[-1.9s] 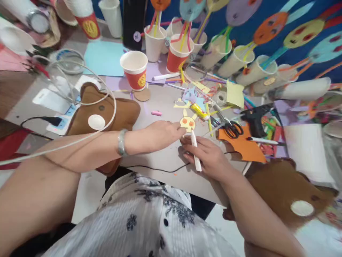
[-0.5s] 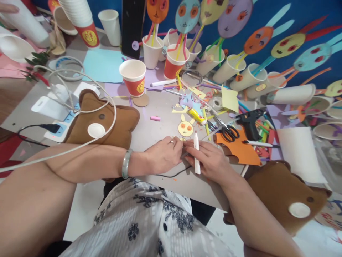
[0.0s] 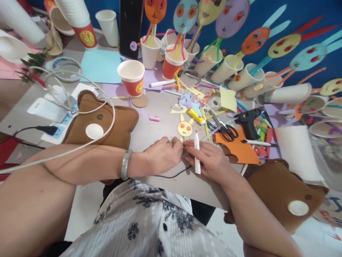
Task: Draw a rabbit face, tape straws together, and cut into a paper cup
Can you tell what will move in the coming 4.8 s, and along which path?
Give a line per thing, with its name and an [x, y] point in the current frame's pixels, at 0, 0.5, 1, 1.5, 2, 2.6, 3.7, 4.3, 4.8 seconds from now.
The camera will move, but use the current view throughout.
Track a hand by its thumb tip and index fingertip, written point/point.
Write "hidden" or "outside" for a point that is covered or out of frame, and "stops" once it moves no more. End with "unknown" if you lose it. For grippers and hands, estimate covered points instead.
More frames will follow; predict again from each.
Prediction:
white marker with pink tip: [197, 153] [203, 153] [219, 159] [208, 158] [205, 158] stops
right hand: [187, 155]/[184, 151] [191, 153]/[186, 148] [208, 153]/[202, 140] [194, 151]/[195, 148] [191, 151]/[193, 149] [189, 150]/[191, 149] [189, 149]/[190, 150] [187, 149]/[188, 153] [188, 149]/[187, 151]

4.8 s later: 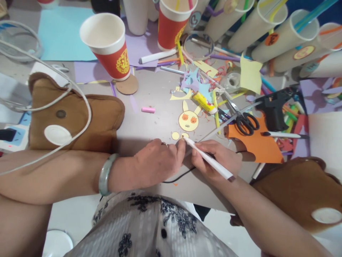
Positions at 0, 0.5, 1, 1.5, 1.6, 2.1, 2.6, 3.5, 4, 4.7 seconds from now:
right hand: [191, 148]/[190, 149] [193, 148]/[193, 148] [194, 148]/[195, 149] [195, 149]/[198, 150] [195, 149]/[198, 150] [194, 147]/[196, 149] [195, 147]/[197, 148] [196, 148]/[199, 150] stops

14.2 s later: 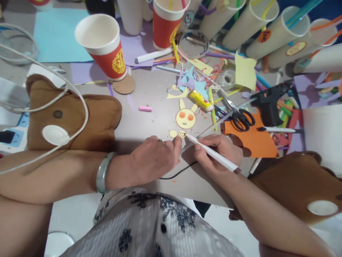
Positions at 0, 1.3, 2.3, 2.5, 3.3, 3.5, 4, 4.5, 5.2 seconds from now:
white marker with pink tip: [213, 152] [212, 156] [212, 155] [212, 156] [222, 155] [224, 155] [222, 154] [217, 154] [211, 153]
right hand: [196, 144]/[200, 146] [193, 148]/[198, 150] [193, 147]/[197, 148] [193, 147]/[198, 149] [202, 145]/[209, 144] [204, 144]/[212, 143] [204, 143]/[210, 144] [198, 144]/[203, 145] [195, 144]/[197, 145]

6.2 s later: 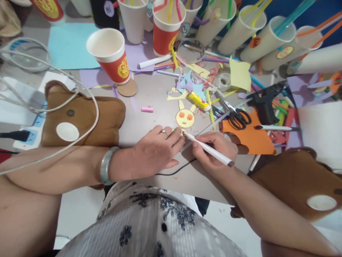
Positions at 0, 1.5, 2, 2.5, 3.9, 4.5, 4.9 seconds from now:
white marker with pink tip: [209, 149] [212, 150] [210, 149] [210, 149] [220, 151] [227, 152] [224, 153]
left hand: [175, 157]/[182, 136] [175, 157]/[181, 136] [174, 157]/[181, 136] [174, 157]/[180, 136] [175, 156]/[183, 135] [174, 153]/[171, 134] [174, 159]/[173, 138]
right hand: [194, 141]/[196, 142] [195, 142]/[197, 142] [194, 142]/[196, 143] [194, 142]/[196, 143] [202, 142]/[207, 142] [208, 140]/[215, 139] [205, 142]/[211, 141]

